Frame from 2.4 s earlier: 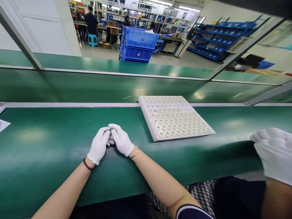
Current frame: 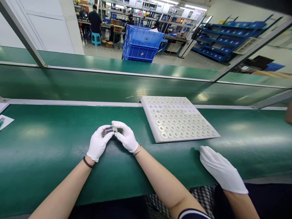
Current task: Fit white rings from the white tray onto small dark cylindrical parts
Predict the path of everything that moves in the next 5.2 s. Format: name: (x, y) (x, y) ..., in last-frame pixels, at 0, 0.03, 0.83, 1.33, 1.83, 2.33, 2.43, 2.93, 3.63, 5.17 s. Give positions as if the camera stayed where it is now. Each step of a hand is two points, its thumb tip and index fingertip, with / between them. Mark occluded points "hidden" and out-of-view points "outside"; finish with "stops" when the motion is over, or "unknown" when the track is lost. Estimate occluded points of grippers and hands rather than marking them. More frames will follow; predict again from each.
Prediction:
left hand: (113, 132)/(111, 127) (113, 132)/(111, 127) (114, 134)/(113, 128) (115, 134)/(113, 128) (115, 134)/(113, 127) (114, 133)/(112, 127) (114, 133)/(112, 127) (113, 132)/(112, 126) (112, 134)/(110, 131) (113, 134)/(114, 134)
right hand: (114, 134)/(113, 125) (115, 134)/(113, 125) (118, 123)/(119, 134) (115, 129)/(114, 130) (115, 133)/(114, 125) (115, 136)/(114, 126) (115, 136)/(114, 126) (115, 133)/(113, 123) (110, 137)/(110, 127) (142, 113)/(150, 104)

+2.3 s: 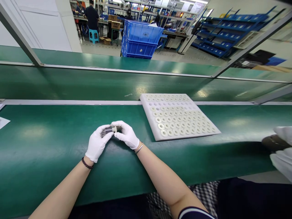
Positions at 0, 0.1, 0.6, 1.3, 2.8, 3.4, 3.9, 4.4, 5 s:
dark cylindrical part with white ring: hidden hidden hidden hidden hidden hidden hidden (158, 100) (114, 133)
left hand: (113, 132)/(111, 126) (113, 132)/(111, 126) (112, 131)/(110, 125) (111, 133)/(109, 130) (111, 133)/(113, 132) (112, 134)/(114, 133) (109, 132)/(112, 132) (111, 133)/(114, 131) (113, 133)/(115, 131)
right hand: (114, 135)/(112, 125) (114, 135)/(112, 125) (114, 132)/(111, 122) (109, 136)/(109, 126) (142, 111)/(149, 101) (160, 118)/(157, 114) (162, 98)/(165, 101) (161, 97)/(158, 98) (114, 131)/(114, 128)

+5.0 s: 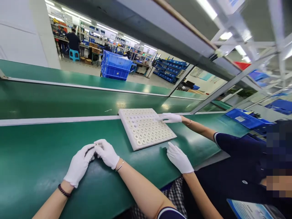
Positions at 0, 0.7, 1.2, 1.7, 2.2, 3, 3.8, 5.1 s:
left hand: (95, 147)/(97, 146) (97, 149)/(96, 144) (97, 149)/(96, 144) (97, 149)/(96, 145) (89, 144)/(95, 145) (91, 144)/(93, 146) (90, 144)/(91, 139) (92, 143)/(92, 142)
right hand: (96, 146)/(96, 143) (97, 149)/(96, 142) (96, 152)/(96, 141) (96, 154)/(97, 143) (95, 154)/(98, 144) (94, 156)/(97, 145) (96, 151)/(96, 140) (95, 152)/(96, 141)

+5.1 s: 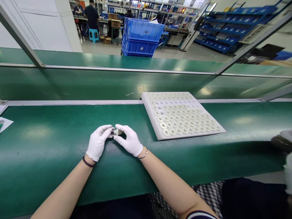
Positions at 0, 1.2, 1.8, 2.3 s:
left hand: (112, 129)/(111, 126) (118, 137)/(116, 127) (119, 138)/(116, 129) (117, 134)/(114, 127)
right hand: (115, 137)/(115, 126) (121, 131)/(116, 125) stops

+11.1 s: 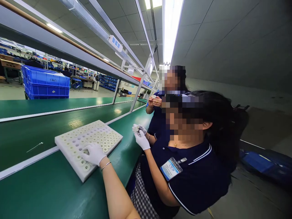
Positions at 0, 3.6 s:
right hand: (99, 139)/(95, 142) outside

